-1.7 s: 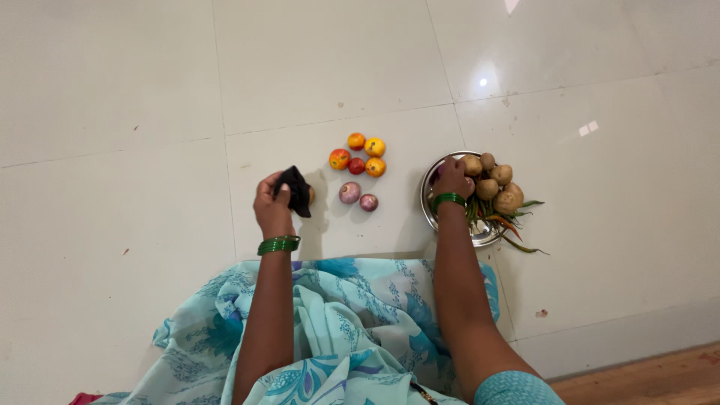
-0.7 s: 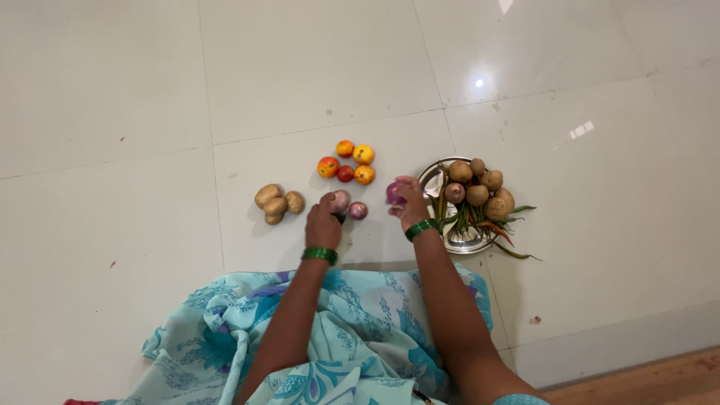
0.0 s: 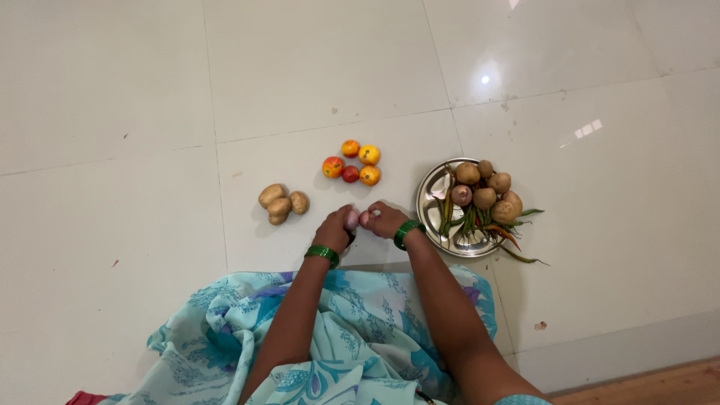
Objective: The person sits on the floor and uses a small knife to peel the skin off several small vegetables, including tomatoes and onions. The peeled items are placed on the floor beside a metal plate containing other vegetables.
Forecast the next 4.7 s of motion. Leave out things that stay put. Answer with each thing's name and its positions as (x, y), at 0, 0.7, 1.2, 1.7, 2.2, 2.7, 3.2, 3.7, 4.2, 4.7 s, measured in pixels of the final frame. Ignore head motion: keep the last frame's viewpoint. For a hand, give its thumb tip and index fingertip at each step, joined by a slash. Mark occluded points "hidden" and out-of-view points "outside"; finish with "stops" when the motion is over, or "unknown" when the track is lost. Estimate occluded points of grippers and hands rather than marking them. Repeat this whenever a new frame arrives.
black cloth: (350, 237) (351, 186) (348, 180) (358, 186) (349, 204) (345, 195) (344, 195) (346, 193) (350, 207) (347, 202)
large purple onion: (381, 195) (362, 196) (359, 193) (373, 180) (359, 190) stops
left hand: (351, 227)/(350, 205) (349, 193)/(345, 177) (343, 190)/(342, 174) (360, 198)/(355, 183) (352, 200)/(344, 185) (346, 196)/(342, 184) (346, 198)/(342, 186) (344, 193)/(343, 179) (342, 197)/(345, 184) (342, 195)/(345, 187)
right hand: (362, 221)/(370, 213) (369, 189)/(363, 181) (364, 197)/(366, 178) (372, 184)/(378, 168) (361, 202)/(364, 178) (356, 209)/(361, 181) (353, 203)/(361, 176) stops

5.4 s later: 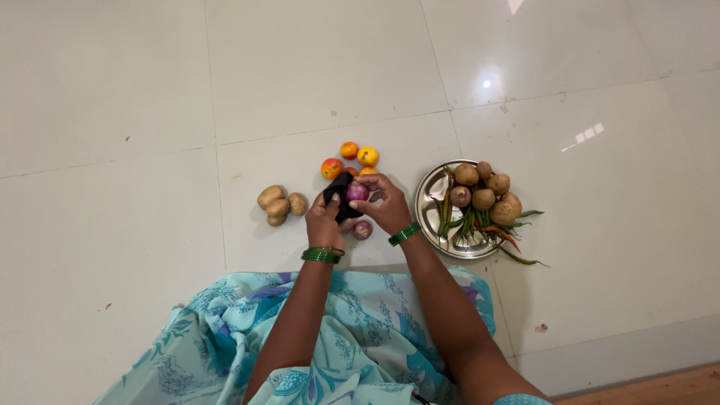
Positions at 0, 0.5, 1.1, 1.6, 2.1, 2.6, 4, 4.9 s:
black cloth: (340, 198) (344, 197) (343, 202) (354, 210) (360, 199) (361, 186) (394, 179) (388, 179)
large purple onion: (357, 194) (360, 189) (356, 196) (361, 197) (371, 191) (375, 195) hidden (397, 174)
left hand: (336, 193)/(340, 187) (339, 195)/(339, 195) (339, 194)/(334, 187) (344, 193)/(350, 188) (360, 194)/(354, 185) (361, 189)/(361, 174) (387, 189)/(387, 165) (386, 188)/(377, 167)
right hand: (353, 205)/(360, 180) (353, 198)/(364, 176) (354, 207)/(356, 185) (364, 202)/(361, 180) (368, 210)/(371, 176) (379, 198)/(376, 179) (386, 192)/(389, 169) (388, 190)/(396, 162)

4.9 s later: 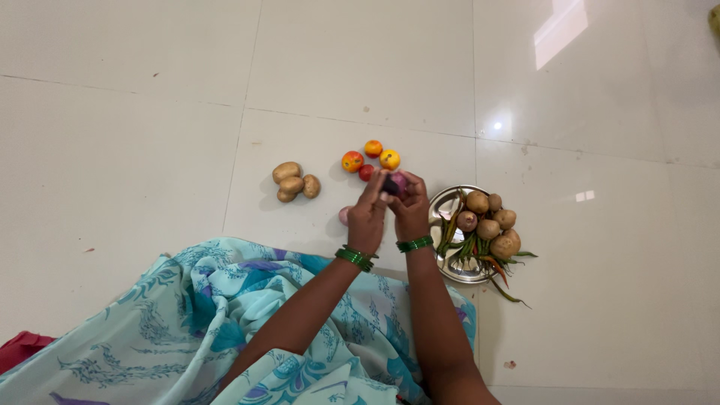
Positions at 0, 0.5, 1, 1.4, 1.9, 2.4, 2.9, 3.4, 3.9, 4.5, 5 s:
black cloth: (389, 186) (384, 178) (385, 173) (385, 198) (387, 194) (370, 191) (365, 174) (376, 170) (380, 176) (384, 176) (387, 182)
large purple onion: (398, 183) (392, 188) (386, 192) (401, 183) (400, 182) (383, 196) (377, 191) (384, 188) (386, 191) (395, 194) (393, 193)
left hand: (386, 194)/(382, 171) (395, 202)/(404, 179) (381, 171)/(383, 168) (382, 183)/(387, 176) (385, 183)/(381, 168) (363, 164)/(368, 152) (341, 163)/(359, 160) (372, 175)/(373, 166) (375, 179)/(379, 169) (388, 189)/(389, 177) (384, 185)/(387, 171)
right hand: (386, 196)/(401, 172) (398, 187)/(404, 175) (374, 206)/(394, 177) (386, 192)/(409, 168) (394, 193)/(403, 168) (392, 206)/(383, 180) (385, 195)/(382, 174) (396, 193)/(390, 173) (386, 199)/(395, 178) (412, 183)/(403, 172) (387, 199)/(396, 174)

